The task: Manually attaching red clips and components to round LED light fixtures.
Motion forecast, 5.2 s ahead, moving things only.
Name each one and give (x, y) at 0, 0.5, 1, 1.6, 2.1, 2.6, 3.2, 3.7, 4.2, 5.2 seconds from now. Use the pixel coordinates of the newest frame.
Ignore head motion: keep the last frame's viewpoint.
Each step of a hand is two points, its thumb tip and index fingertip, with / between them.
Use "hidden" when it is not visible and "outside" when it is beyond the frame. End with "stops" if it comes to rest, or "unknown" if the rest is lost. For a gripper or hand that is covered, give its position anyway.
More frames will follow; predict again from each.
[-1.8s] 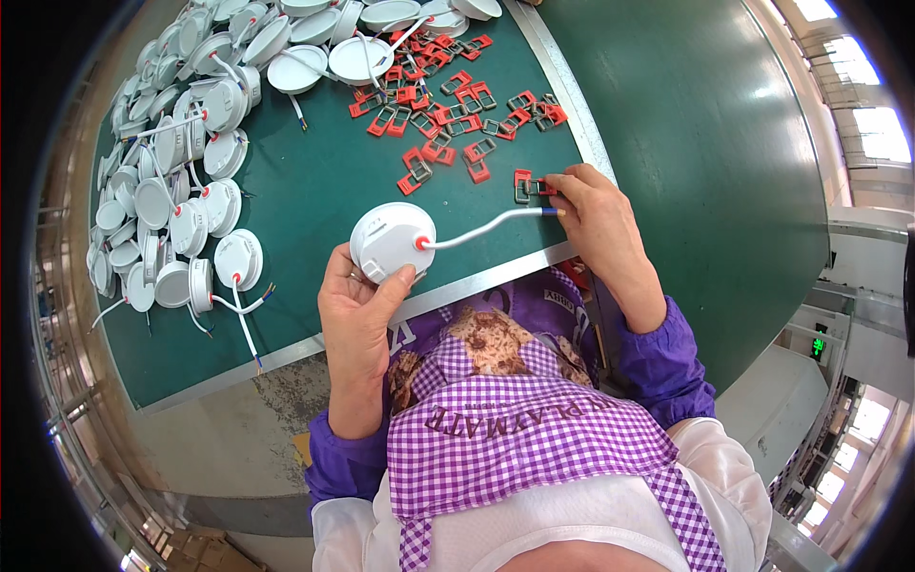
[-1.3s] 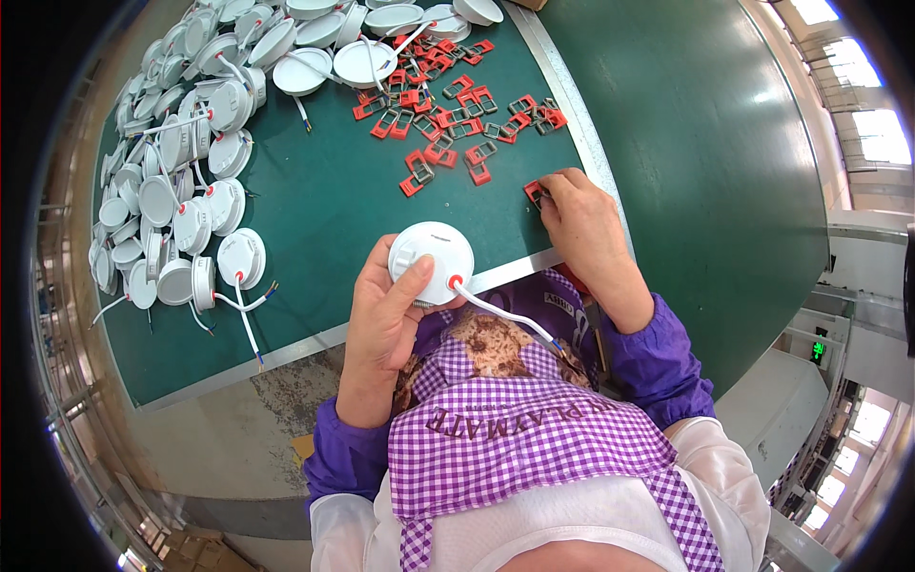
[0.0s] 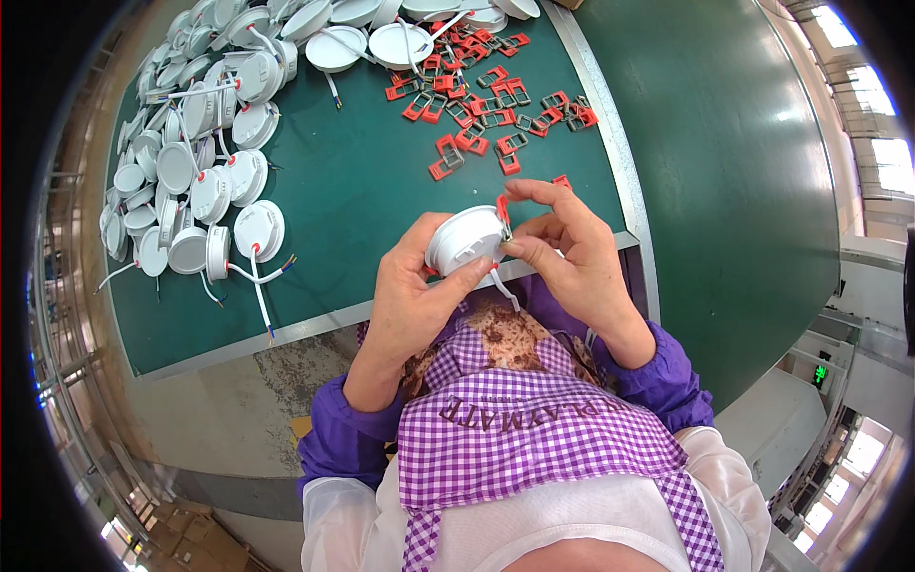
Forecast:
round white LED light with cable: (399, 44) (399, 44) (399, 44) (409, 64) (397, 133) (406, 179) (445, 194) (509, 202) (458, 168) (463, 179)
round white LED light with cable: (385, 11) (385, 11) (385, 11) (385, 11) (350, 84) (366, 94) (286, 160) (318, 133) stops
red spring clip: (449, 150) (449, 150) (449, 150) (451, 152) (459, 174) (485, 147) (506, 146) (509, 158) (507, 159) (493, 166)
red spring clip: (443, 167) (443, 167) (443, 167) (443, 167) (452, 193) (464, 187) stops
red spring clip: hidden hidden hidden hidden hidden (348, 124) (310, 168) (320, 175) stops
left hand: (487, 259)/(478, 231) (492, 251)/(482, 224) (405, 120)/(390, 98) (422, 80)/(403, 36) (402, 147)/(368, 105) (401, 170)/(393, 143) (455, 195)/(431, 161) (536, 231)/(519, 181) (469, 175)/(364, 125) (483, 192)/(412, 108)
right hand: (515, 239)/(516, 188) (503, 239)/(495, 205) outside (466, 185)/(460, 170) (464, 198)/(456, 176) (497, 165)/(493, 153) (507, 156)/(512, 153) (525, 153)/(516, 158) (510, 177)/(513, 158) (508, 192)/(507, 174)

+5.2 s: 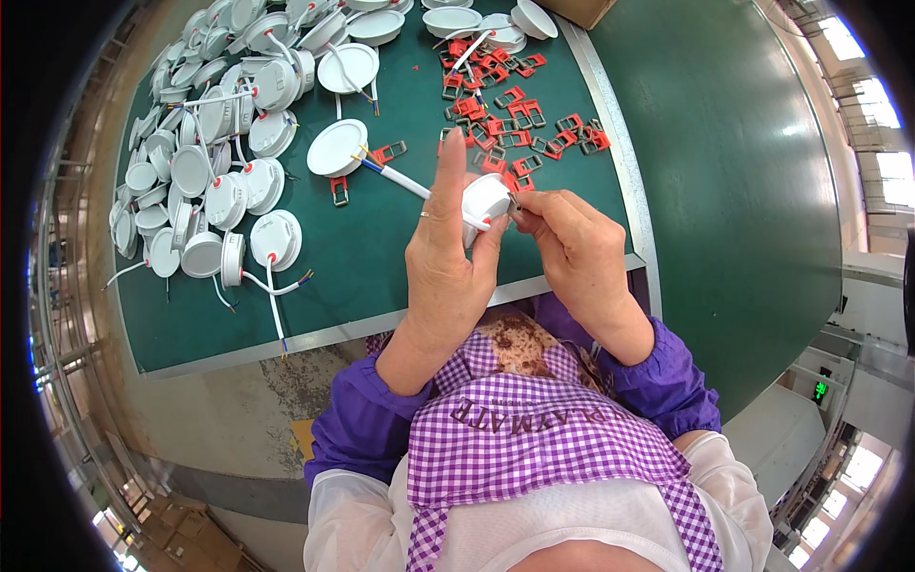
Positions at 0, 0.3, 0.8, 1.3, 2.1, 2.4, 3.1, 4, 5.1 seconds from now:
round white LED light with cable: (483, 204) (486, 210) (491, 250) (483, 242) (488, 226) (495, 225) (466, 287) (393, 233) (464, 248)
red spring clip: (577, 211) (577, 211) (577, 211) (577, 211) (577, 211) (577, 211) (577, 211) (577, 211) (496, 228)
red spring clip: (512, 192) (516, 193) (516, 203) (516, 213) (509, 212) (511, 211) (491, 261) hidden (434, 278)
left hand: (500, 215)/(438, 134) (505, 224)/(458, 139) (500, 273)/(493, 188) (494, 253)/(447, 180) (499, 237)/(469, 171) (500, 237)/(493, 174) (479, 304)/(438, 230) (401, 259)/(376, 224) (480, 262)/(468, 233)
right hand: (524, 216)/(524, 199) (527, 216)/(530, 203) (508, 262)/(504, 249) (536, 230)/(535, 214) (528, 241)/(526, 224) (530, 244)/(523, 222) (500, 286)/(499, 237) (589, 238)/(587, 226) (512, 253)/(511, 240)

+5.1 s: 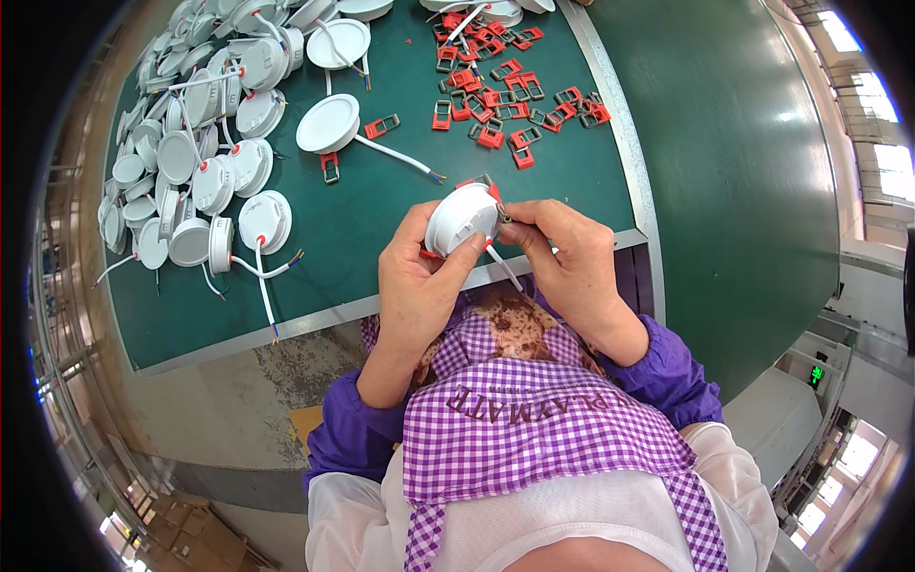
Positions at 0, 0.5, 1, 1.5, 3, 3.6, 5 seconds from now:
round white LED light with cable: (462, 222) (474, 233) (485, 211) hidden hidden hidden hidden
round white LED light with cable: (329, 123) (329, 123) (329, 123) (332, 123) (391, 191) (422, 215) (420, 253)
red spring clip: (496, 200) (515, 207) (521, 185) hidden hidden hidden hidden
red spring clip: (382, 126) (382, 126) (382, 126) (382, 126) (415, 158) (455, 180) (435, 240)
left hand: (479, 236)/(466, 207) (489, 257)/(480, 222) (495, 230)/(483, 196) (334, 148)/(325, 104) (409, 196)/(387, 174) (442, 229)/(421, 200) (436, 277)/(415, 236)
right hand: (512, 226)/(511, 213) (517, 241)/(518, 186) (511, 217)/(503, 172) outside (440, 185)/(434, 165) (471, 197)/(467, 151) (446, 275)/(436, 214)

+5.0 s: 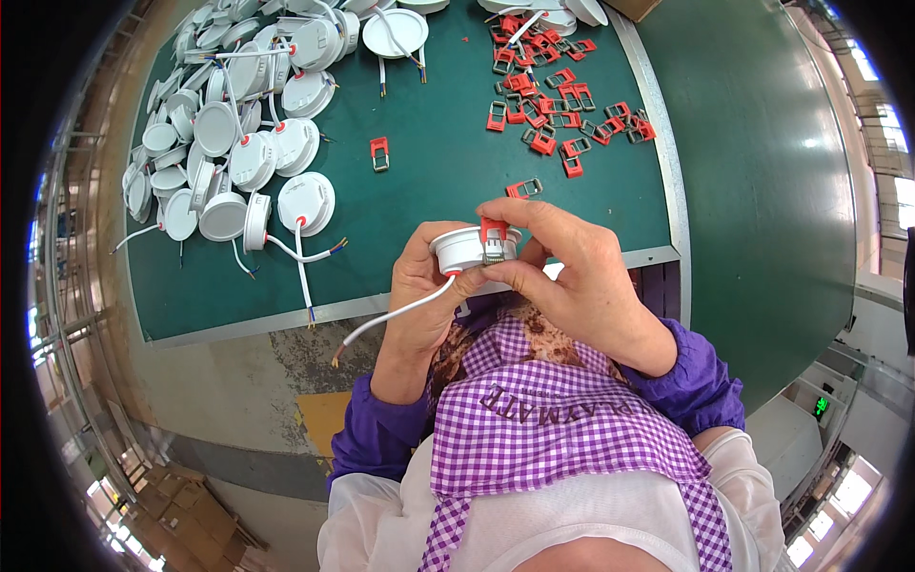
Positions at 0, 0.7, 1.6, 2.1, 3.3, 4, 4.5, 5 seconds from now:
round white LED light with cable: (472, 249) (475, 242) (421, 282) (429, 214) (497, 211) (512, 209) (522, 239) (525, 264)
red spring clip: (493, 237) (501, 222) (467, 259) (472, 178) hidden hidden hidden hidden
red spring clip: (379, 153) (379, 153) (378, 147) (482, 146) (556, 188) (544, 190) (556, 215) (557, 236)
left hand: (485, 274)/(467, 231) (496, 270)/(474, 234) (424, 291)/(414, 253) (446, 239)/(430, 200) (517, 221)/(503, 197) (531, 221)/(517, 194) (534, 256)/(526, 220) (540, 284)/(537, 248)
right hand: (499, 273)/(495, 212) (502, 260)/(508, 202) (398, 174)/(396, 161) (491, 146)/(493, 146) (578, 188)/(569, 170) (563, 223)/(555, 202) (563, 243)/(569, 195) (561, 263)/(557, 210)

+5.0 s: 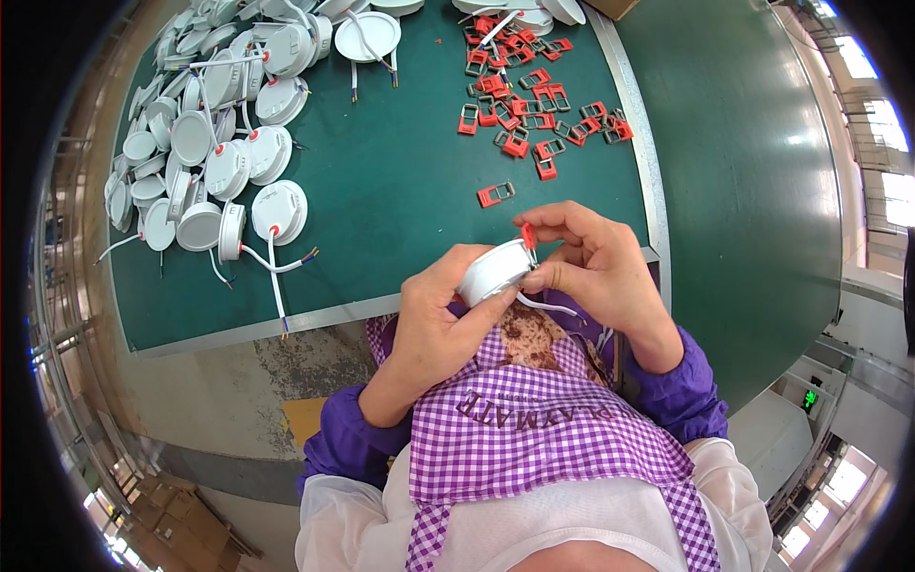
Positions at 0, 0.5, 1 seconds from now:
left hand: (512, 291)/(508, 255) (358, 307)/(336, 265) (95, 236)/(88, 241)
right hand: (534, 269)/(529, 215) outside (558, 157)/(556, 120)

